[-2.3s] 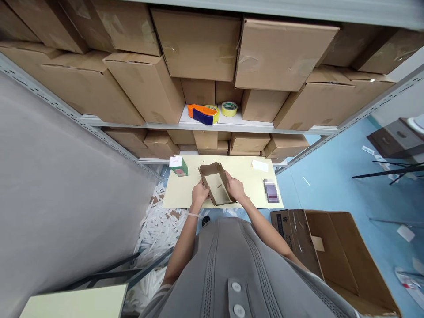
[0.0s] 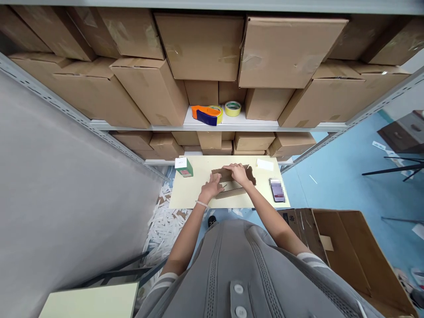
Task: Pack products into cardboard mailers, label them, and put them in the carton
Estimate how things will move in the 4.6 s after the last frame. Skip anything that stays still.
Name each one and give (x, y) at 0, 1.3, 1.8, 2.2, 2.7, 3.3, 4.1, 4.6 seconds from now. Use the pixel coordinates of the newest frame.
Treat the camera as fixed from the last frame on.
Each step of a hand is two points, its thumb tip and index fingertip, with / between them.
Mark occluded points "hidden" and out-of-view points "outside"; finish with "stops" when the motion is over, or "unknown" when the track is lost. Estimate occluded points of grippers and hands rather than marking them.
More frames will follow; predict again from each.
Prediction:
left hand: (222, 190)/(219, 176) (226, 191)/(220, 176) (225, 190)/(220, 177) (220, 186)/(218, 182) (217, 188)/(217, 182) (221, 192)/(217, 182) (215, 185)/(216, 183) (219, 182)/(210, 169)
right hand: (234, 171)/(223, 166) (238, 179)/(243, 178) (235, 182)/(241, 181) (247, 181)/(246, 180) (254, 187)/(246, 183) (251, 180)/(246, 181) (247, 180)/(247, 180) (245, 178)/(244, 159)

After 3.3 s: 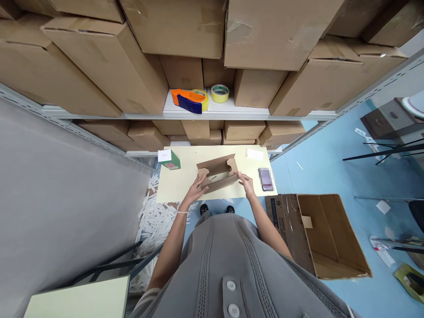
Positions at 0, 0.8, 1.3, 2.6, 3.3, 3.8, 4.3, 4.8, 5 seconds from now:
left hand: (209, 186)/(205, 175) (203, 179)/(204, 177) (207, 175)/(197, 163) (198, 179)/(204, 175) (198, 178)/(195, 171) (198, 173)/(199, 163) (220, 183)/(218, 171) stops
right hand: (239, 173)/(235, 173) (235, 172)/(236, 172) (234, 170)/(233, 151) (236, 175)/(225, 167) (230, 176)/(227, 166) (226, 177)/(229, 166) (226, 177)/(228, 166) (199, 120)/(196, 110) (190, 107)/(192, 99)

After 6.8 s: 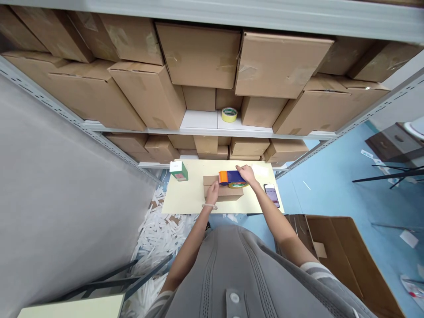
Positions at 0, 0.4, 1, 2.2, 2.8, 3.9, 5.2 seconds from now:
orange and blue tape dispenser: (233, 178) (231, 179) (232, 179) (223, 179) (218, 181) (216, 181) (264, 181)
left hand: (219, 182)/(222, 180) (219, 180)/(221, 178) (216, 176)/(221, 178) (198, 181)/(197, 183) (205, 185)/(204, 187) (214, 201)/(210, 175) (215, 199)/(214, 178)
right hand: (237, 166)/(241, 175) (236, 166)/(239, 177) (236, 166)/(239, 177) (226, 166)/(230, 176) (221, 168)/(226, 176) (220, 168)/(225, 175) (269, 172)/(274, 177)

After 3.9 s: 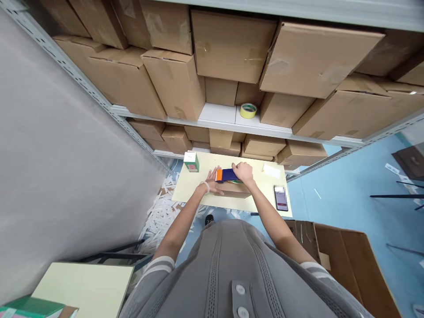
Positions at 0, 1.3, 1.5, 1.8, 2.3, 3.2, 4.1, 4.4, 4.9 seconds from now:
orange and blue tape dispenser: (228, 176) (276, 182) (272, 182) (267, 183) (265, 206) (239, 120) (222, 112) (222, 112) (226, 114)
right hand: (233, 164)/(237, 171) (283, 173)/(287, 179) (278, 173)/(281, 178) (273, 174)/(275, 177) (273, 194)/(273, 202) (240, 123)/(246, 121) (220, 115)/(225, 113) (221, 117)/(226, 113) (244, 159)/(251, 152)

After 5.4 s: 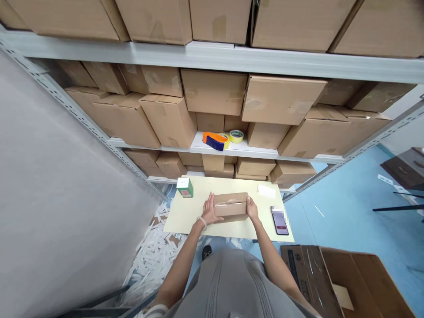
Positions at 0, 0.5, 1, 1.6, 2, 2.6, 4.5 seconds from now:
small brown cardboard mailer box: (231, 206) (232, 204) (233, 190) (229, 191) (227, 195) (211, 205) outside
left hand: (224, 220)/(214, 194) (206, 198)/(214, 194) (204, 193)/(208, 191) (201, 196)/(207, 195) (200, 198)/(206, 197) (184, 216)/(193, 213) unknown
right hand: (249, 196)/(245, 196) (257, 196)/(246, 195) (263, 194)/(257, 189) (260, 196)/(252, 197) (258, 197)/(251, 195) (239, 200)/(233, 200) outside

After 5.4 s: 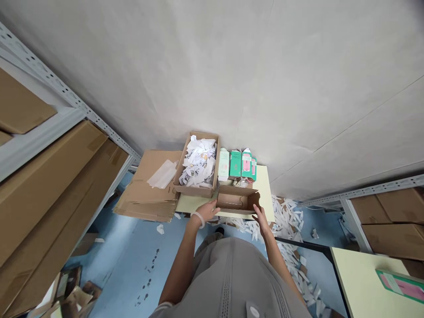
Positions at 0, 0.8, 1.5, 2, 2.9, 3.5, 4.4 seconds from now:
handful of white paper scraps: hidden hidden (194, 168) (196, 164) (243, 198) (242, 196) (237, 198)
left hand: (219, 205)/(219, 200) (196, 179)/(196, 171) (192, 173)/(194, 171) (188, 168)/(191, 170) (230, 198)/(235, 200) (230, 196)/(235, 198) (229, 191)/(233, 190)

